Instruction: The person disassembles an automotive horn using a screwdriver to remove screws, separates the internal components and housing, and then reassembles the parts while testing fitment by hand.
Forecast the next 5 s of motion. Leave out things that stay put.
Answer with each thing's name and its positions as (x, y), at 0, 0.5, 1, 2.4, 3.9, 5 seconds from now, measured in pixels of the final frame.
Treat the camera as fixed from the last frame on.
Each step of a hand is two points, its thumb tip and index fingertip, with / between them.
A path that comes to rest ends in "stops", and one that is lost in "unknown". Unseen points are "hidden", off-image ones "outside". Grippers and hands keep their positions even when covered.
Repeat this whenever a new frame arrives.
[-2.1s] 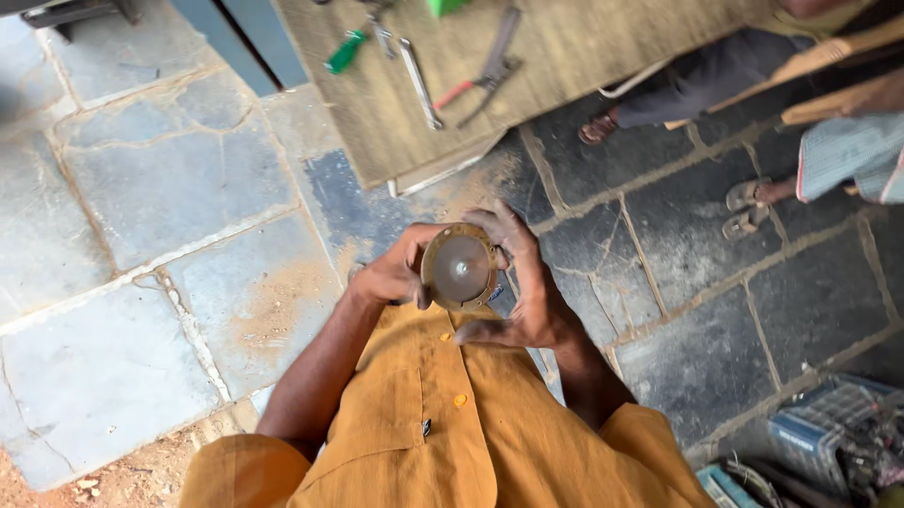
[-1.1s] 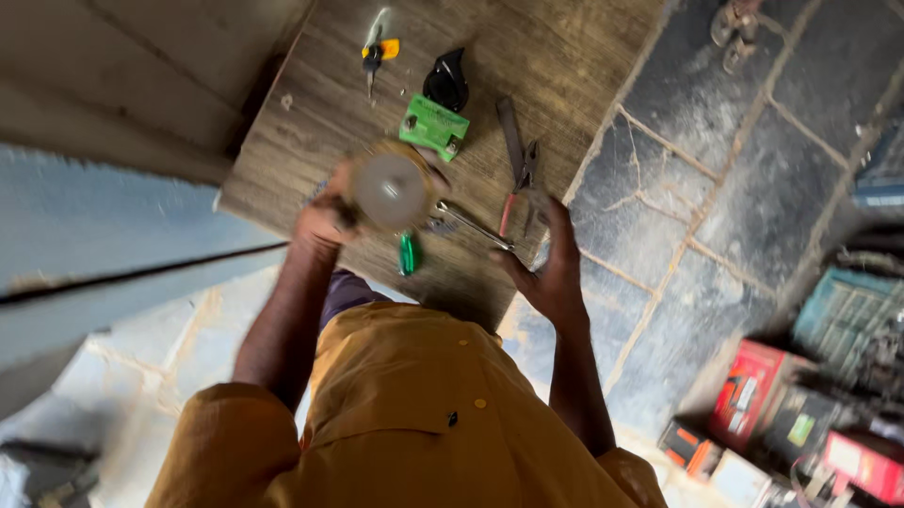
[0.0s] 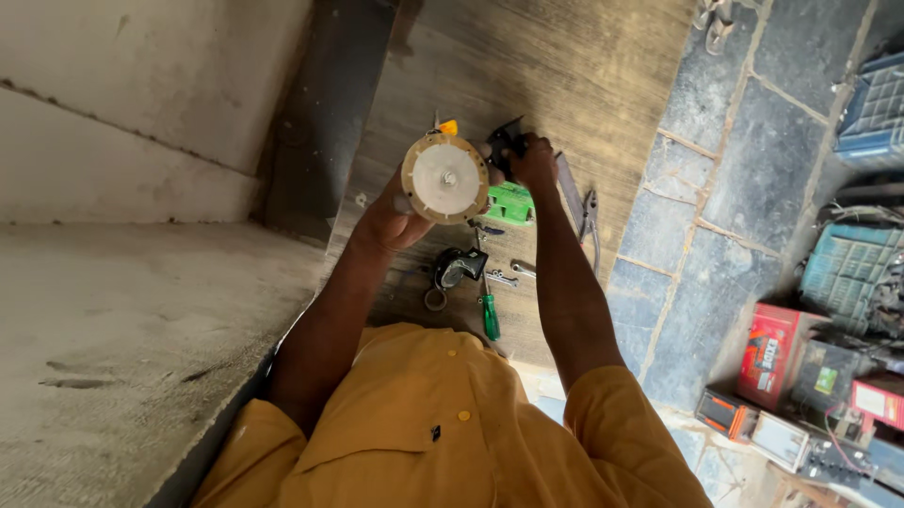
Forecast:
round brass horn body with diaphragm and coiled wire: (445, 179) (466, 177) (583, 246) (569, 253) hidden (540, 228)
black plastic snail horn housing: (507, 145) (554, 134) (702, 254) (635, 269) (579, 203) (568, 211)
left hand: (414, 200)/(466, 144) (445, 212)/(482, 142) (566, 314)/(598, 200) (573, 320)/(605, 209) (530, 188)/(530, 170) (521, 189)/(518, 179)
right hand: (506, 154)/(519, 140) (563, 137)/(570, 125) (688, 243)/(684, 233) (631, 256)/(642, 233) (595, 207)/(586, 195) (584, 214)/(576, 198)

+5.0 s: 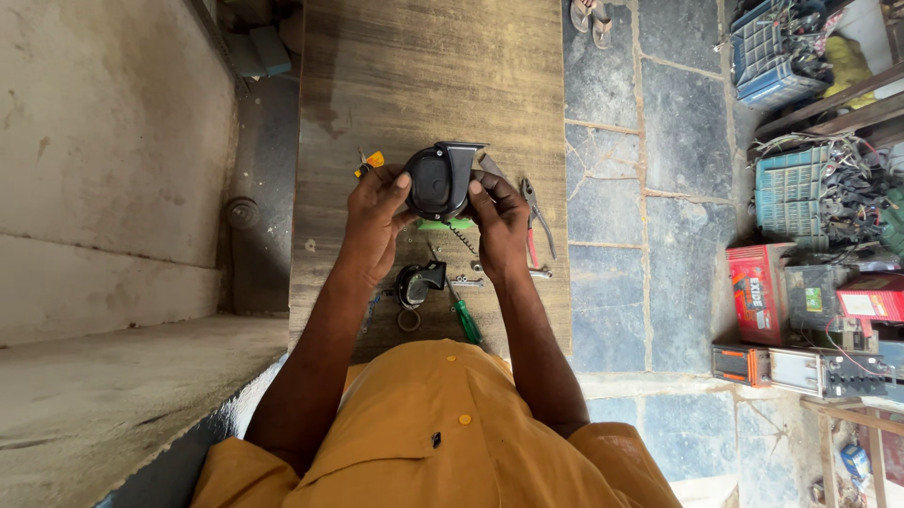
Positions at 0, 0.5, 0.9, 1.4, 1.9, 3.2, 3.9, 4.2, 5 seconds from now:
round brass horn body with diaphragm and coiled wire: (441, 209) hidden hidden hidden hidden (423, 179) (290, 187) (288, 193) (323, 199)
black plastic snail horn housing: (441, 179) (424, 193) (425, 190) (413, 176) (431, 164) (393, 173) (271, 173) (269, 180) (300, 188)
small green box: (444, 224) (444, 224) (444, 224) (444, 224) (444, 224) (444, 224) (444, 224) (433, 194) (502, 197)
left hand: (407, 178)/(407, 173) (409, 177)/(415, 165) (408, 170)/(415, 158) (383, 164)/(394, 159) (405, 169)/(402, 156) (402, 178)/(415, 171) (249, 189)/(313, 158) (245, 194)/(311, 166) (283, 191)/(343, 176)
right hand: (473, 184)/(465, 174) (453, 195)/(450, 183) (454, 190)/(448, 175) (434, 203)/(447, 177) (461, 192)/(455, 183) (430, 211)/(443, 200) (407, 197)/(398, 190) (392, 208)/(392, 202) (401, 193)/(396, 191)

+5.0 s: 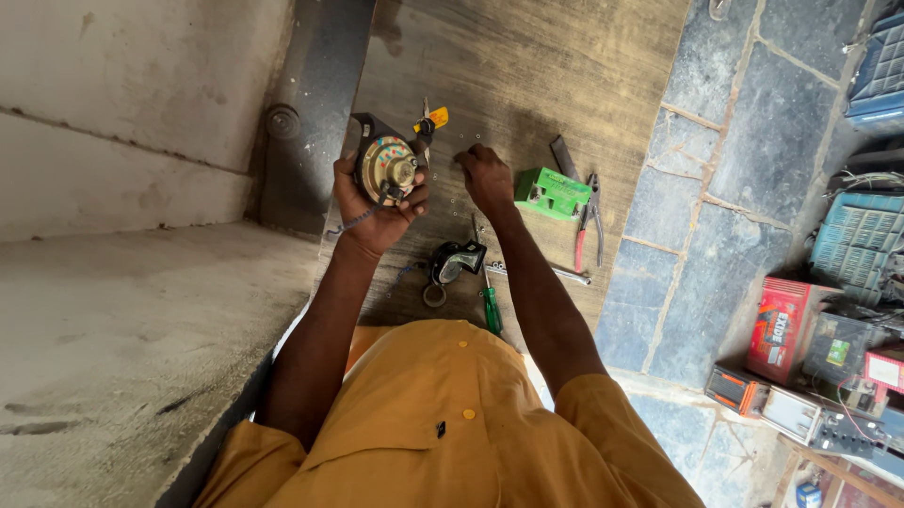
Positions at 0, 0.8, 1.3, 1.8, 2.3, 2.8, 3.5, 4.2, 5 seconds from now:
round brass horn body with diaphragm and coiled wire: (390, 169) (399, 172) (447, 190) (485, 232) (514, 251) (517, 256) (510, 238) (508, 216) (509, 223)
black plastic snail horn housing: (369, 151) (380, 157) (433, 169) (481, 184) (507, 207) (511, 213) (490, 211) stops
left hand: (350, 150)/(417, 148) (363, 154)/(432, 154) (420, 166)/(463, 174) (470, 191)/(496, 208) (502, 218)/(531, 192) (506, 223)/(537, 200) (483, 206)/(522, 221) (476, 209)/(513, 201) (486, 216)/(509, 193)
right hand: (463, 164)/(458, 160) (461, 161)/(468, 153) (472, 191)/(481, 180) (493, 229)/(505, 215) (518, 255)/(528, 243) (524, 255)/(538, 241) (543, 239)/(543, 230) (504, 256)/(509, 243) (517, 249)/(524, 239)

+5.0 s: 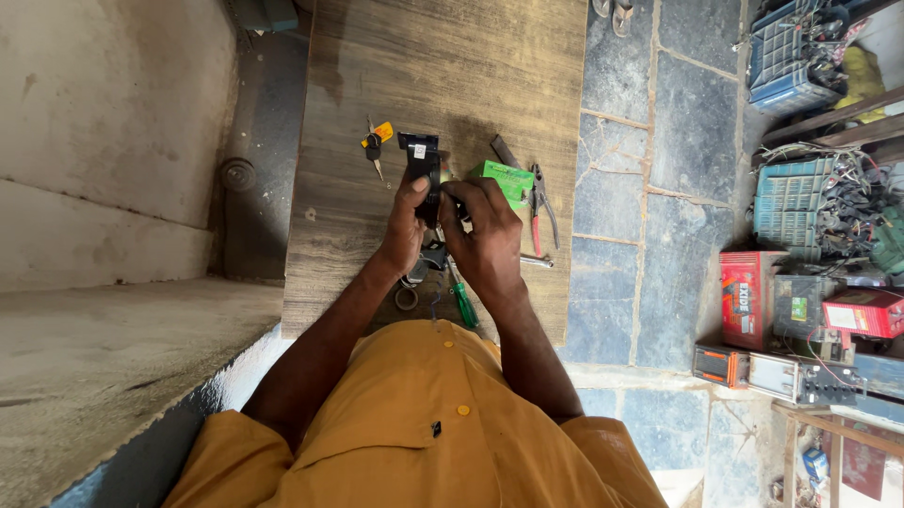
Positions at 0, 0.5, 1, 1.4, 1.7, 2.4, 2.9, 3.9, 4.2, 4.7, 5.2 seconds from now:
round brass horn body with diaphragm and coiled wire: (444, 190) (443, 198) (445, 186) (446, 196) (455, 199) (459, 212) (465, 228) (474, 238) (470, 240) stops
black plastic snail horn housing: (422, 176) (422, 176) (421, 174) (426, 176) (433, 182) (442, 185) (454, 194) (464, 203) stops
left hand: (419, 185)/(439, 166) (418, 182)/(444, 162) (413, 178)/(442, 176) (421, 185)/(448, 159) (429, 190)/(451, 154) (435, 192)/(463, 159) (448, 199)/(478, 169) (459, 213)/(483, 191) (459, 207)/(484, 190) (457, 201)/(477, 180) (458, 205)/(474, 184)
right hand: (445, 198)/(449, 186) (450, 191)/(454, 189) (442, 203)/(444, 193) (463, 199)/(464, 187) (454, 203)/(460, 191) (459, 213)/(468, 200) (467, 222)/(480, 210) (482, 231)/(495, 217) stops

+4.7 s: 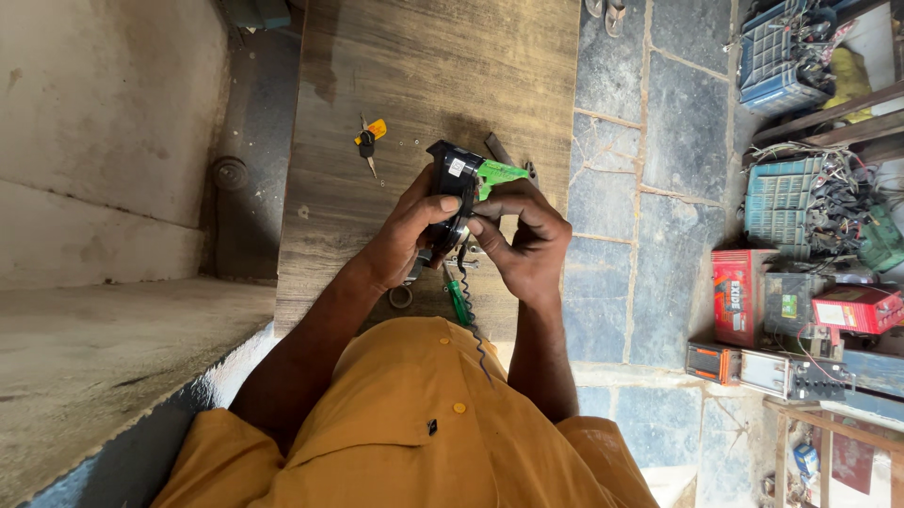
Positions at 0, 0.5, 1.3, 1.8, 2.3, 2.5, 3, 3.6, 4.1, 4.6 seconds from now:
round brass horn body with diaphragm and coiled wire: (459, 234) (458, 236) (477, 243) (480, 245) (470, 233) (472, 236) (472, 244) (457, 238) stops
black plastic snail horn housing: (452, 193) (450, 196) (474, 202) (475, 203) (459, 199) (459, 202) (457, 210) (438, 211) stops
left hand: (450, 197)/(470, 175) (450, 201)/(467, 180) (471, 208)/(488, 187) (472, 211)/(493, 186) (451, 204)/(481, 193) (455, 204)/(483, 189) (449, 213)/(482, 197) (428, 225)/(457, 185) stops
right hand: (468, 222)/(481, 206) (471, 225)/(482, 213) (489, 235)/(500, 222) (490, 234)/(500, 224) (477, 226)/(486, 213) (476, 235)/(492, 218) (477, 234)/(487, 223) (460, 234)/(466, 218) stops

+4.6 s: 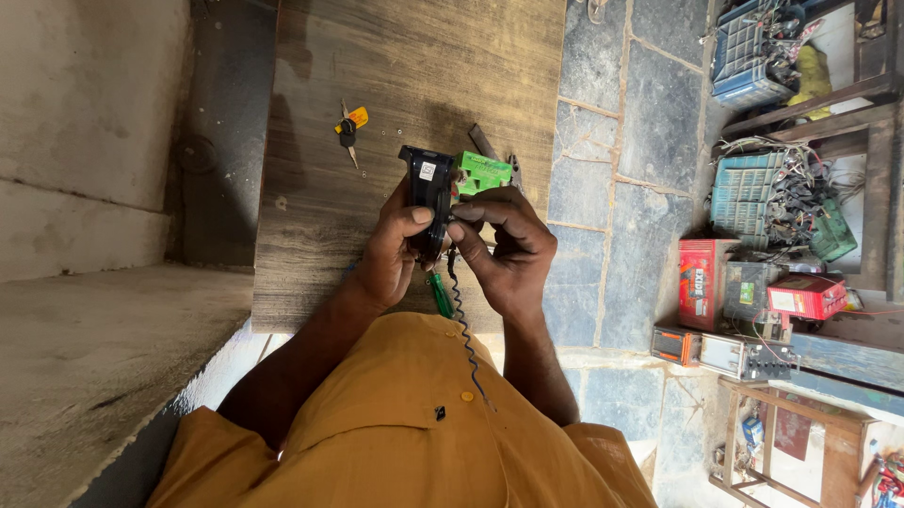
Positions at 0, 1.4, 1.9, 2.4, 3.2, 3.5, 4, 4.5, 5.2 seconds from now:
right hand: (451, 230)/(462, 212) (457, 227)/(465, 212) (453, 234)/(467, 215) (461, 219)/(474, 212) (456, 228)/(468, 214) (458, 215)/(469, 204) (460, 214)/(465, 203) (453, 211)/(458, 198) (448, 210)/(457, 201)

